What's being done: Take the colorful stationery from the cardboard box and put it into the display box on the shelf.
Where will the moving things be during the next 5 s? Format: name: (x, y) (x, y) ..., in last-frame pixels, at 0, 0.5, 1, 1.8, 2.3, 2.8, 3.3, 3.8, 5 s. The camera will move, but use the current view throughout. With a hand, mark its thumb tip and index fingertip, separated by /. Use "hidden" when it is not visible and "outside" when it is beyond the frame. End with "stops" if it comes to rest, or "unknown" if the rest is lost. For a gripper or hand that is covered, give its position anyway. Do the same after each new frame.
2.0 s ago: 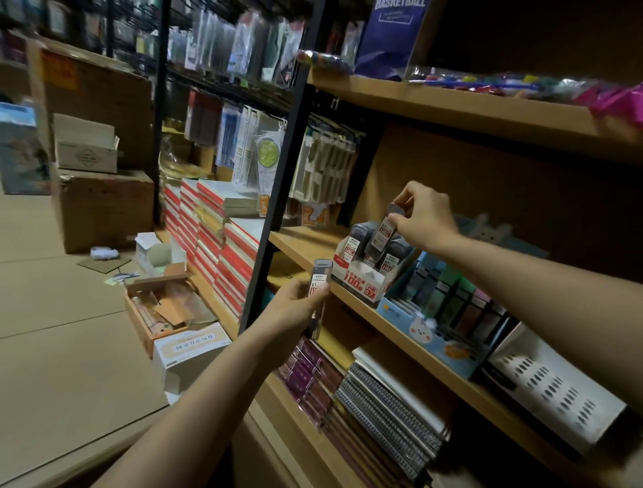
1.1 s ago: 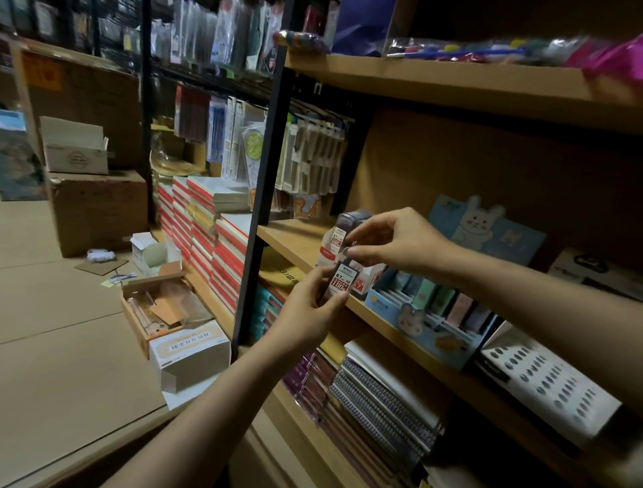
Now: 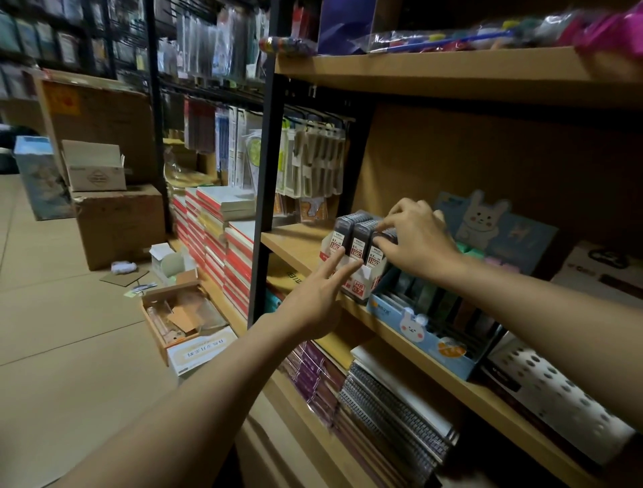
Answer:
left hand: (335, 299)/(363, 252) outside outside outside outside outside outside outside outside
right hand: (376, 233)/(376, 224) outside outside outside outside outside outside outside outside

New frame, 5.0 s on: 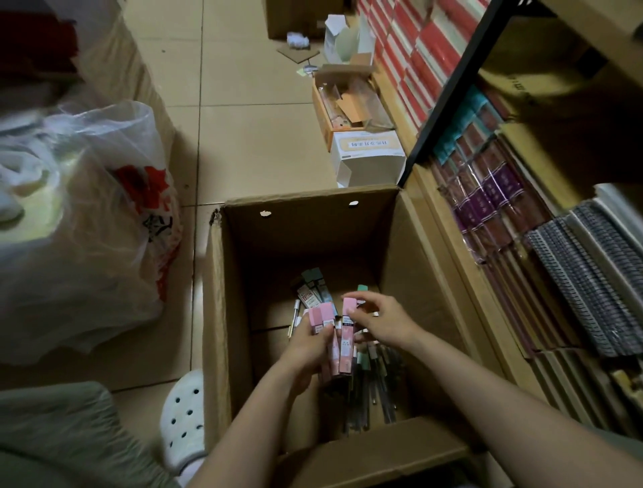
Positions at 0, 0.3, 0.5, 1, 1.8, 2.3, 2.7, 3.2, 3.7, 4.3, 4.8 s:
dark grey pencil lead case: (308, 296) (308, 296) (308, 296) (324, 300) (514, 210) outside outside outside outside stops
pink pencil lead case: (316, 324) (301, 315) (281, 313) (278, 321) (419, 165) (567, 80) (599, 29) (540, 23) (633, 10) outside outside
pink pencil lead case: (330, 326) (312, 308) (290, 309) (288, 318) (437, 174) (597, 92) (631, 40) (566, 28) outside outside outside
pink pencil lead case: (347, 334) (319, 313) (298, 300) (299, 307) (610, 212) hidden hidden outside hidden hidden hidden
left hand: (329, 323)/(332, 310) (323, 316)/(320, 301) (305, 312)/(291, 302) (301, 320)/(288, 312) (458, 195)/(468, 193) outside outside (607, 49)/(608, 43) outside outside outside
right hand: (348, 309)/(341, 296) (328, 298)/(322, 287) (317, 283)/(317, 281) (323, 307)/(329, 298) (506, 197)/(512, 182) outside outside outside outside unknown

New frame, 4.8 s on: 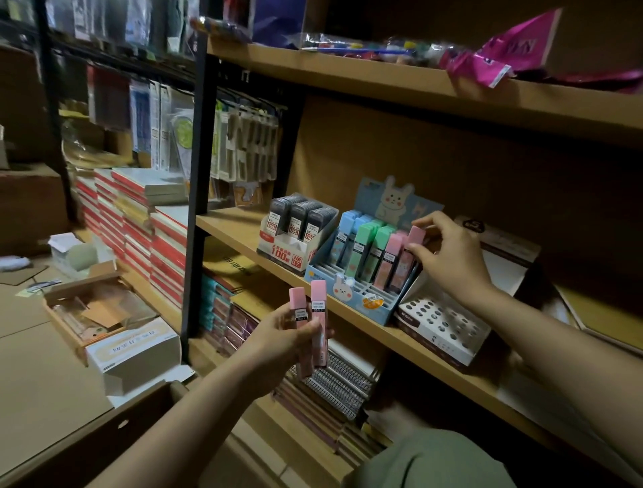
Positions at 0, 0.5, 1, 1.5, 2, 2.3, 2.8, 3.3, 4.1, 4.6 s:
pink pencil lead case: (301, 326) (300, 326) (308, 322) (283, 318) (296, 306) (292, 306) (313, 296) (410, 265) (404, 268) (397, 270)
pink pencil lead case: (320, 320) (321, 319) (331, 315) (399, 243) (390, 258) (385, 260) stops
pink pencil lead case: (407, 259) (395, 270) (394, 279) (394, 279) (394, 279) (394, 279) (394, 279) hidden hidden hidden
left hand: (316, 324)/(323, 308) (317, 321)/(321, 313) (329, 322)/(333, 314) (292, 313)/(303, 303) (296, 305)/(308, 297) (303, 316)/(299, 290) (323, 314)/(329, 297) (400, 300)/(380, 267) (371, 339)/(385, 296) (353, 346)/(369, 303)
right hand: (409, 245)/(412, 228) (403, 257)/(408, 240) (346, 284)/(348, 257) (402, 229)/(406, 208) (392, 246)/(394, 226) (386, 247)/(388, 226) (396, 244)/(400, 225) (416, 251)/(426, 226) (405, 261)/(412, 248) (385, 275)/(396, 257)

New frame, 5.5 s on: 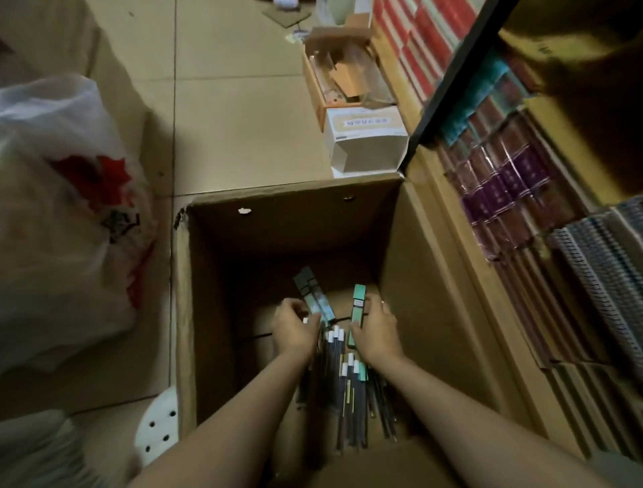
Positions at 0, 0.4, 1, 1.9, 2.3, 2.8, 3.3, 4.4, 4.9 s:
green pencil lead case: (306, 294) (319, 284) (334, 295) (563, 228) outside outside outside outside outside
blue pencil lead case: (318, 294) (328, 286) (343, 294) (615, 232) outside outside outside outside outside
left hand: (316, 313)/(303, 306) (327, 296)/(303, 287) (339, 302)/(331, 293) (606, 250)/(636, 211) outside outside outside outside outside
right hand: (353, 322)/(364, 296) (347, 311)/(361, 294) (349, 300)/(355, 299) outside unknown

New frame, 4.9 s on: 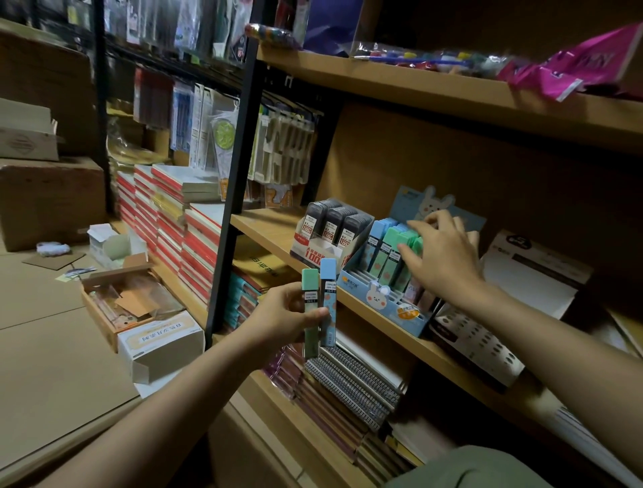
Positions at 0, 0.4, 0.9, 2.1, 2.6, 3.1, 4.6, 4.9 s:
green pencil lead case: (383, 253) (383, 253) (383, 253) (382, 252) (381, 251) (387, 226) (407, 266) (402, 275)
green pencil lead case: (310, 311) (323, 308) (312, 299) (310, 298) (310, 299) (308, 302) (310, 308) (311, 307)
blue pencil lead case: (328, 300) (341, 298) (374, 237) (325, 294) (326, 295) (324, 297) (326, 304) (328, 303)
left hand: (326, 308)/(330, 289) (338, 307)/(345, 290) (322, 293)/(320, 285) (319, 293)/(320, 284) (319, 293)/(321, 284) (316, 295)/(318, 286) (320, 301)/(321, 290) (322, 298)/(323, 289)
right hand: (400, 239)/(408, 220) (341, 273)/(339, 255) (376, 218)/(384, 208) (384, 242)/(393, 226) (377, 240)/(392, 227) (390, 209)/(398, 195) (407, 249)/(419, 238) (404, 241)/(408, 227)

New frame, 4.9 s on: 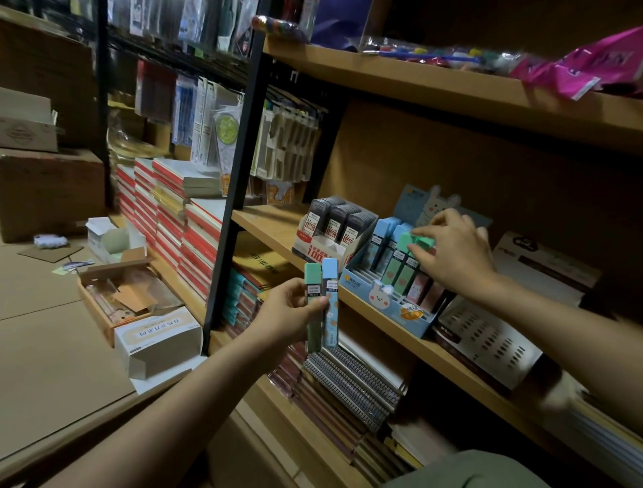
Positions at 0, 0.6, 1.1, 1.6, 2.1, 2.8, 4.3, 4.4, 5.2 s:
green pencil lead case: (313, 305) (306, 285) (327, 264) (350, 263) (343, 272) (406, 244) (400, 257) stops
blue pencil lead case: (331, 301) (353, 268) (427, 198) (403, 222) (397, 234) (415, 214) stops
left hand: (324, 296)/(326, 287) (313, 276)/(321, 267) (334, 254)/(347, 250) (355, 263)/(360, 258) (349, 268)/(353, 261) (396, 266)/(391, 257) (369, 308)/(384, 273) stops
right hand: (408, 240)/(413, 226) (362, 248)/(368, 232) (428, 188)/(439, 179) (404, 216)/(407, 208) (395, 227)/(397, 221) (413, 223)/(416, 223) (396, 239)/(401, 232) (395, 252)/(401, 233) (402, 265)/(400, 237)

